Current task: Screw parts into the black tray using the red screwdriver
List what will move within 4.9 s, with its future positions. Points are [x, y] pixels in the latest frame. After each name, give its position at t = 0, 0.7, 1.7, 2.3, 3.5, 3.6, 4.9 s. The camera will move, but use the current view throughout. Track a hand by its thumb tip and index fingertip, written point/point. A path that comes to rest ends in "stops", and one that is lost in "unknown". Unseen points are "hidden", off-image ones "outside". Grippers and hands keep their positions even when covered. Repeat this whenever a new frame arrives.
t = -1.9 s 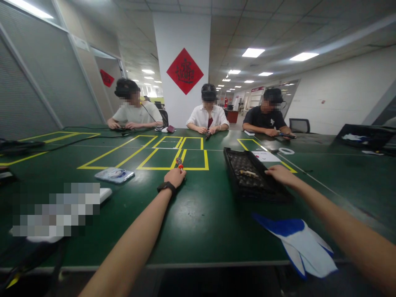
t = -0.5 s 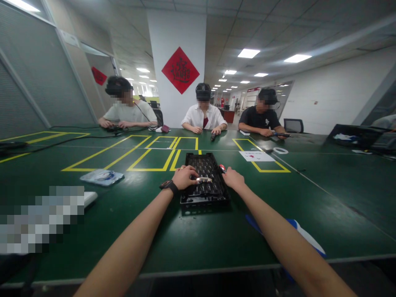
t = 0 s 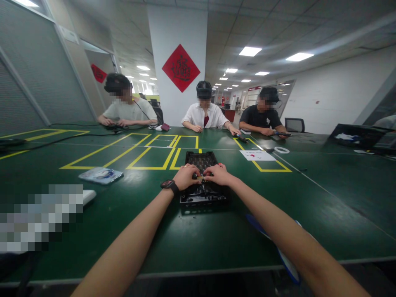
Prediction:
small metal bracket: [202, 179] [234, 164] [197, 195] stops
left hand: [201, 182]/[200, 177] [186, 173]/[186, 165] [187, 170]/[188, 164] stops
right hand: [205, 178]/[205, 176] [235, 161]/[232, 162] [201, 195]/[201, 193] [202, 196]/[202, 194] [202, 197]/[199, 193] stops

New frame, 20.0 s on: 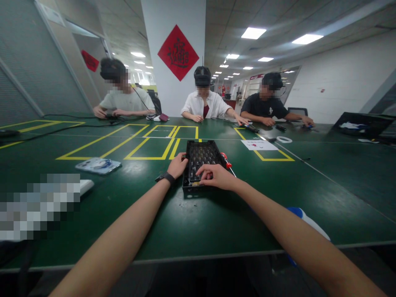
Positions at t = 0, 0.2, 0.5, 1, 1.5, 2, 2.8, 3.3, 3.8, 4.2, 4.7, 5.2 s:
right hand: [201, 185]/[198, 176] [201, 185]/[199, 176] [201, 185]/[198, 177] [201, 184]/[198, 176] [201, 185]/[199, 177] [201, 185]/[198, 177] [201, 185]/[200, 181] [201, 184]/[201, 183] [194, 168]/[195, 166] [195, 167]/[196, 165] [195, 170]/[193, 170] [193, 182]/[192, 182]

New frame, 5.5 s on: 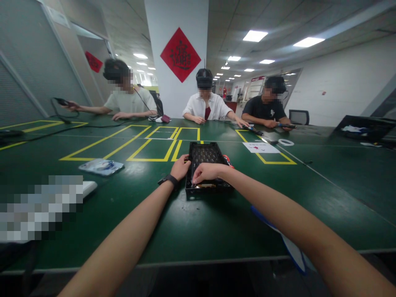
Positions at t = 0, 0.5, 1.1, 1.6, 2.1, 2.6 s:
red and black screwdriver: [229, 163] [231, 165] [219, 151] [219, 148] [216, 148] [220, 153]
left hand: [189, 161]/[189, 155] [189, 163]/[189, 157] [191, 160]/[194, 155] [203, 174]/[204, 175] stops
right hand: [195, 184]/[194, 184] [229, 168]/[231, 168] [215, 152]/[212, 154] [216, 154]/[210, 151] [215, 155]/[209, 151] [214, 157]/[209, 152]

